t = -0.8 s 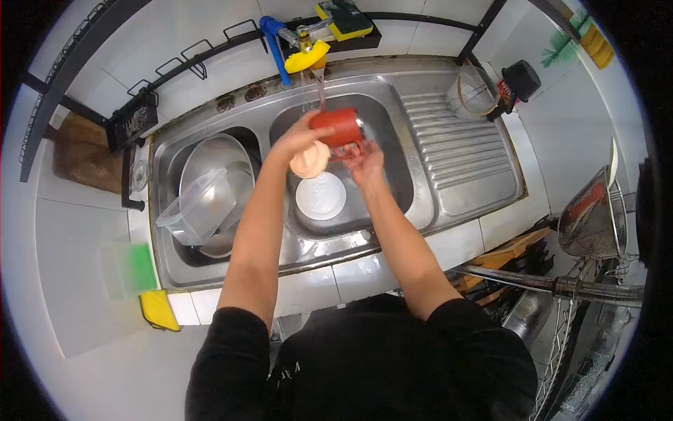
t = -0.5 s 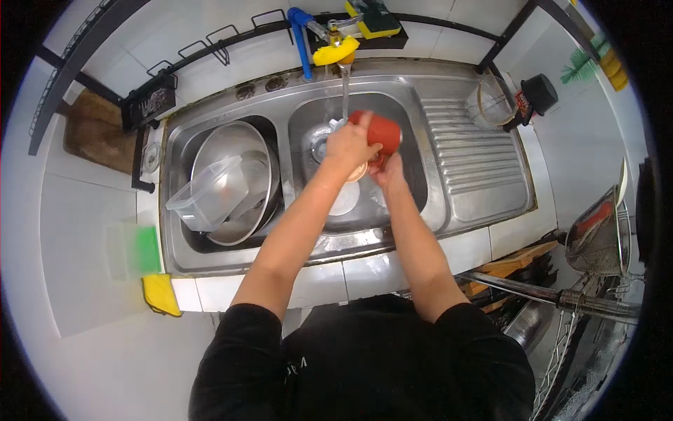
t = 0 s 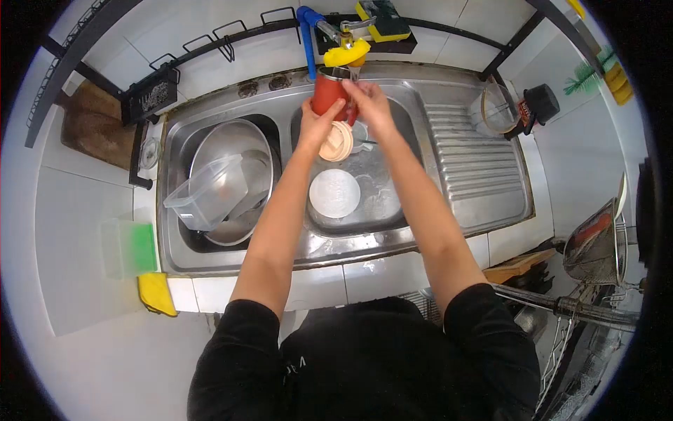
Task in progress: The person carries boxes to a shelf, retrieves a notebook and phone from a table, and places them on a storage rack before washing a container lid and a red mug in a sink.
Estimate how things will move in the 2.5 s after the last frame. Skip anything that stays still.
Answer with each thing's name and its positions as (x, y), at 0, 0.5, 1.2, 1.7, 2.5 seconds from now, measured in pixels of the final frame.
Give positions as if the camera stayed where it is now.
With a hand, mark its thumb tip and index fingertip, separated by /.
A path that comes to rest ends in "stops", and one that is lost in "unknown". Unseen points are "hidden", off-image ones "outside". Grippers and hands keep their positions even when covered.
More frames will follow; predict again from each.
red mug: (331, 93) (341, 101) (344, 103) (343, 108) (376, 157)
round peach lid: (334, 141) (326, 159) (331, 145) (304, 131) (353, 179)
left hand: (342, 100)/(318, 96) (319, 121)/(331, 137) (332, 126)/(332, 119) (309, 102)/(304, 101) (360, 158)/(353, 150)
right hand: (346, 81)/(353, 87) (353, 86)/(354, 99) (336, 115)/(345, 110) (365, 101)/(360, 108) (360, 140)/(366, 136)

